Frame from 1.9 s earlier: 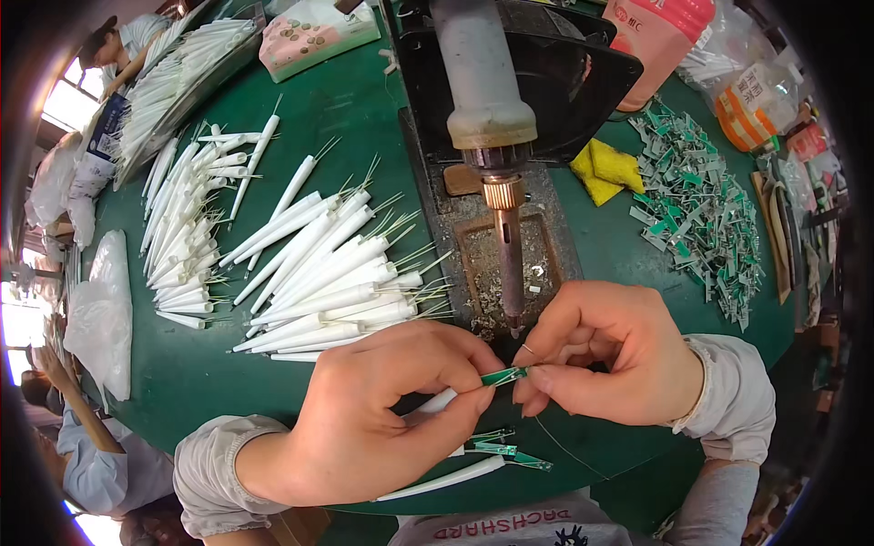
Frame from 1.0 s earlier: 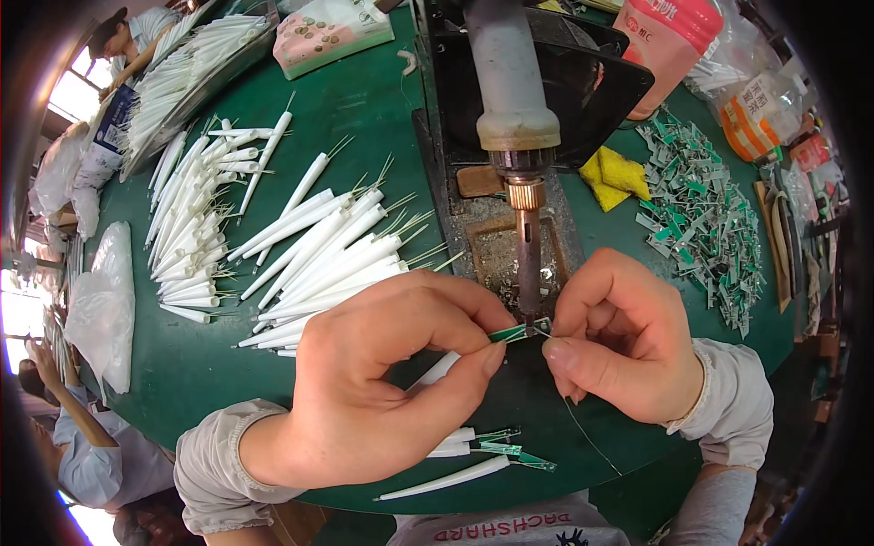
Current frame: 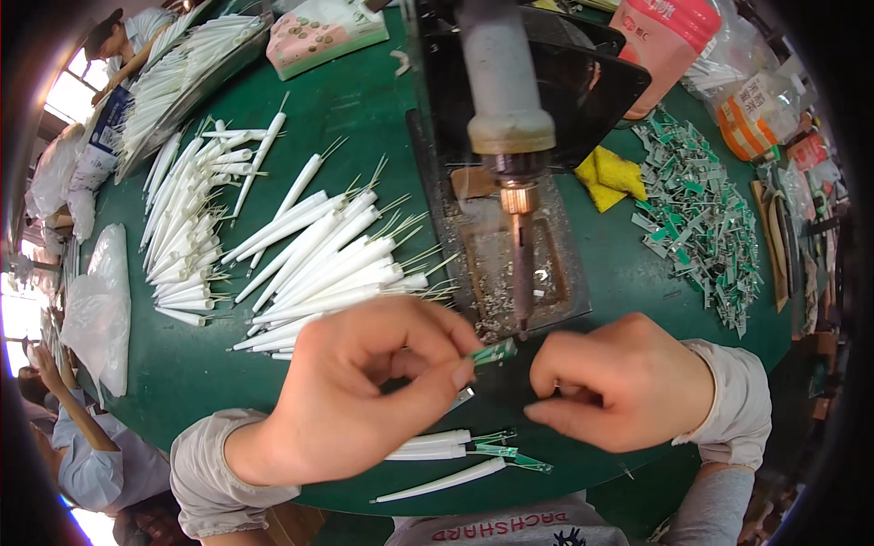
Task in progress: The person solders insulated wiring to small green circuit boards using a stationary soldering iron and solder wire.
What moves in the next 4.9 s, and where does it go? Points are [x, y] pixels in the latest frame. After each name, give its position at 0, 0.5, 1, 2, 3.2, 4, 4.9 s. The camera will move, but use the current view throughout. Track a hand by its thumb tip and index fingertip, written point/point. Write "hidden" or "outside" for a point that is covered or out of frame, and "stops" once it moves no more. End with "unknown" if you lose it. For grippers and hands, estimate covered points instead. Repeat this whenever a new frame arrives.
thin solder wire: [621, 467] [678, 392] [655, 407] [571, 457] [579, 460] [562, 435] [578, 408]
white tapered tube with wire leads: [369, 414] [336, 438] hidden hidden hidden hidden hidden
white tapered tube with wire leads: [283, 356] [283, 356] [366, 396] [344, 430] [442, 424] [436, 371] hidden
small green circuit board: hidden hidden [618, 298] [516, 413] [511, 405] [510, 342] [516, 328]
left hand: [459, 372]/[451, 370] [480, 460]/[482, 454] [387, 394]/[398, 362] [467, 415]/[485, 425] [479, 431]/[486, 423] [476, 365]/[476, 357] [479, 355]/[469, 347]
right hand: [547, 404]/[569, 385] [660, 247]/[663, 240] [625, 306]/[628, 292] [536, 417]/[531, 404] [550, 411]/[544, 392] [562, 355]/[569, 319] [584, 300]/[583, 306]

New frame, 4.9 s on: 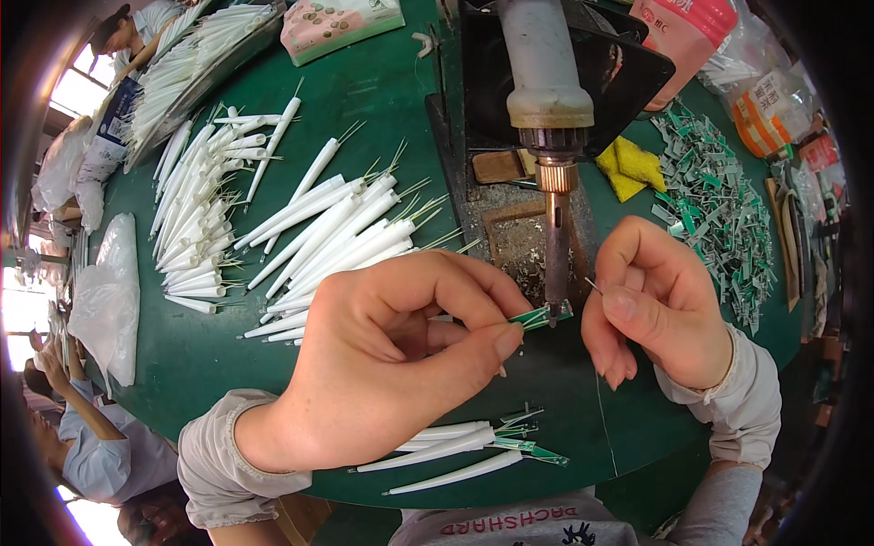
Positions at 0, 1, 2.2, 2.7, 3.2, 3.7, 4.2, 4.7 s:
thin solder wire: [601, 400] [662, 384] [639, 402] [575, 442] [576, 442] [585, 427] [624, 396] [625, 391]
small green circuit board: [542, 315] [530, 418] hidden hidden hidden hidden hidden hidden
white tapered tube with wire leads: hidden hidden [450, 401] [463, 403] [460, 405] [461, 367] [462, 359] hidden
small green circuit board: hidden hidden [611, 304] [530, 377] [530, 379] [532, 334] [544, 321] [541, 318]
left hand: [504, 343]/[494, 334] [491, 448]/[499, 436] [491, 405]/[495, 395] [500, 408]/[499, 398] [503, 403]/[504, 399] [499, 364]/[500, 357] [500, 360]/[499, 353] [504, 355]/[497, 343]
right hand: [610, 288]/[607, 295] [674, 217]/[675, 215] [636, 309]/[642, 293] [566, 376]/[549, 364] [566, 377]/[546, 363] [580, 338]/[587, 315] [610, 295]/[630, 282] [612, 283]/[632, 272]

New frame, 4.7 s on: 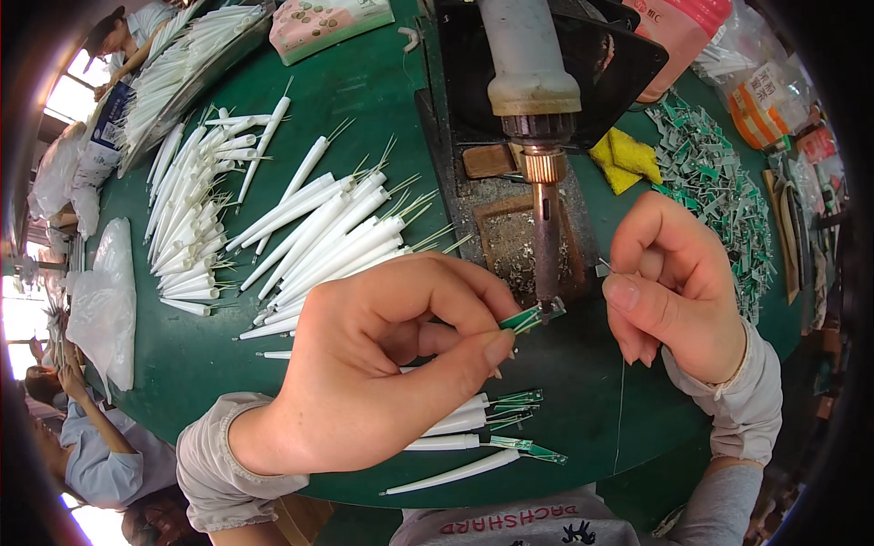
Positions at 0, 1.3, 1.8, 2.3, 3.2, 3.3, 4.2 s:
thin solder wire: [621, 389] [590, 414] [652, 394] [623, 390] [595, 421] [594, 421] [583, 426]
small green circuit board: [533, 315] [520, 312] [534, 415] hidden hidden hidden hidden
white tapered tube with wire leads: [316, 370] [316, 370] [316, 370] [423, 401] [442, 387] [442, 389] [449, 407]
small green circuit board: hidden hidden [644, 266] [613, 273] [541, 361] [537, 365] [516, 373]
left hand: [496, 353]/[487, 341] [488, 344]/[476, 340] [496, 431]/[493, 434] [398, 396]/[417, 376] [476, 398]/[479, 382] [478, 399]/[480, 386] [488, 405]/[482, 400]
right hand: [606, 278]/[627, 266] [561, 344]/[582, 314] [651, 283]/[656, 258] [630, 285]/[630, 270] [582, 364]/[568, 352] [578, 368]/[564, 354] [559, 377]/[555, 364]

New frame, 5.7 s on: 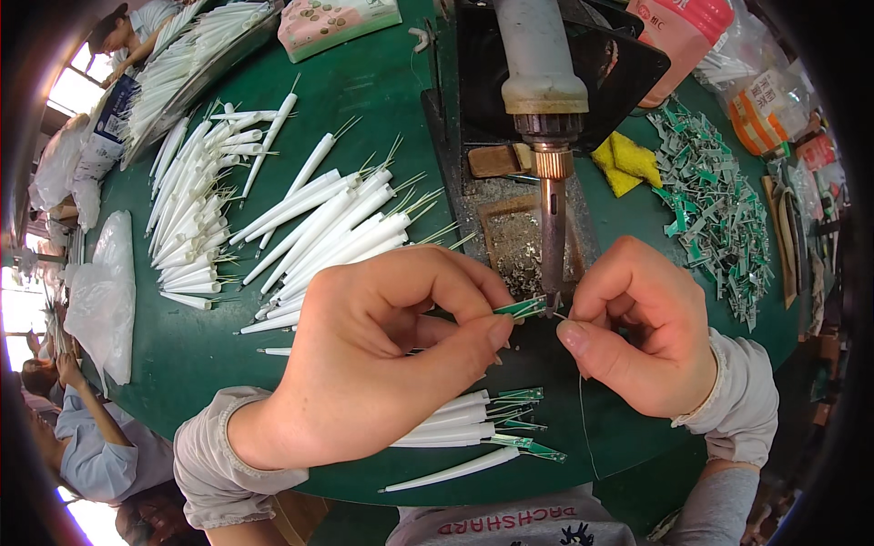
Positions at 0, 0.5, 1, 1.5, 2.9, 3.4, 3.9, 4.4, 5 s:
thin solder wire: [582, 403] [582, 409] [689, 380] [688, 365] [590, 420] [585, 423] [584, 418] [595, 404] [594, 395]
white tapered tube with wire leads: hidden [386, 420] [343, 424] hidden hidden hidden hidden hidden hidden
small green circuit board: [524, 308] [513, 301] [531, 426] [527, 440] stops
white tapered tube with wire leads: [277, 351] [277, 351] [277, 351] [327, 351] [450, 381] [457, 394] [455, 383] [461, 350] [452, 349]
small green circuit board: hidden hidden [663, 196] [658, 199] [527, 360] [517, 368] [522, 364] [528, 323] [534, 315]
left hand: [494, 336]/[483, 331] [478, 327]/[469, 324] [486, 439]/[490, 440] [394, 385]/[397, 367] [482, 388]/[482, 372] [486, 396]/[485, 385] [492, 387]/[492, 380] [495, 353]/[490, 348] [494, 350]/[490, 345]
right hand: [568, 340]/[586, 321] [566, 334]/[585, 319] [666, 206]/[678, 196] [668, 208]/[677, 192] [554, 366]/[548, 345] [555, 375]/[553, 354] [557, 368]/[553, 346] [574, 353]/[591, 325] [582, 343]/[606, 317]

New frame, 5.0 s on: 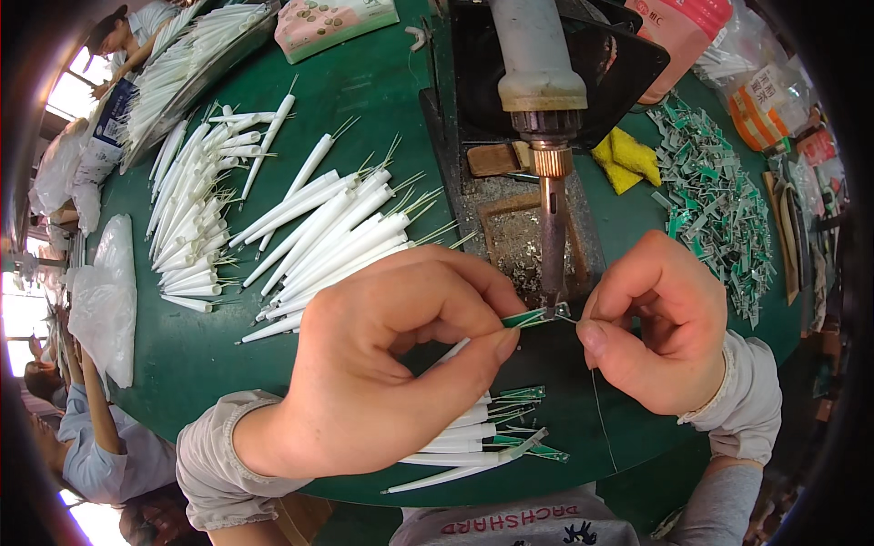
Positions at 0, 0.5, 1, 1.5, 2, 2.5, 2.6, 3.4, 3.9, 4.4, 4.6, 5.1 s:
thin solder wire: [597, 396] [591, 395] [610, 395] [612, 428] hidden hidden hidden hidden hidden hidden hidden hidden
white tapered tube with wire leads: [452, 352] [446, 378] [442, 398] [438, 413] hidden hidden hidden hidden hidden hidden hidden hidden
small green circuit board: [537, 315] [536, 309] [515, 342] [514, 398] hidden hidden hidden hidden hidden hidden hidden hidden
bunch of white tubes with green boards attached: [460, 437] [460, 437] [460, 437] [460, 437] [473, 451] [453, 470] [451, 458] outside hidden hidden hidden hidden
left hand: [496, 351]/[492, 347] [504, 340]/[490, 331] [480, 365]/[476, 366] [467, 414]/[476, 404] [456, 428]/[463, 372] [417, 416]/[424, 390] [411, 403]/[416, 381] [419, 544]/[427, 524] [414, 424]/[400, 396] [424, 408]/[424, 396] [424, 454]/[426, 451] [407, 473]/[419, 467]
right hand: [585, 344]/[610, 317] [583, 335]/[607, 303] [584, 315]/[599, 302] [596, 346]/[610, 337] [533, 500]/[541, 488] [517, 486]/[526, 472] [511, 483]/[519, 471] [532, 440]/[530, 430] [549, 398]/[549, 383] [566, 461]/[562, 454] [561, 431]/[566, 420] [558, 445]/[562, 435]

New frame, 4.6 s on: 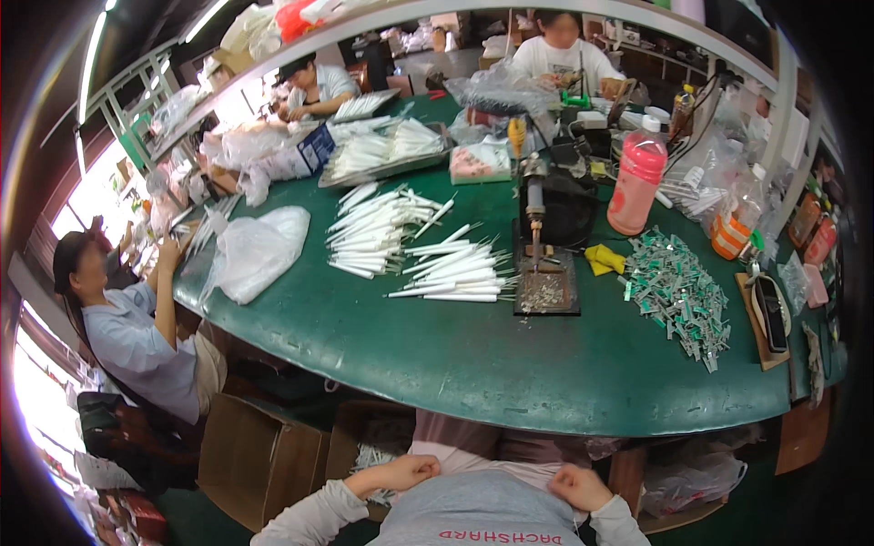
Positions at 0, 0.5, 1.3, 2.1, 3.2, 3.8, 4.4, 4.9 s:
thin solder wire: hidden hidden hidden [635, 374] [552, 358] [547, 350] [547, 347] [545, 342]
white tapered tube with wire leads: [453, 236] [453, 236] [445, 206] [479, 285] hidden [496, 331] stops
left hand: [433, 474]/[434, 474] [413, 478]/[424, 481] [449, 239]/[452, 230] [470, 286]/[484, 275] [509, 333]/[515, 321] [512, 336]/[511, 332] stops
right hand: [553, 486]/[560, 482] [547, 491]/[554, 488] [640, 319]/[652, 316] [607, 327]/[616, 316] [543, 336]/[540, 333] [545, 326]/[541, 319] stops

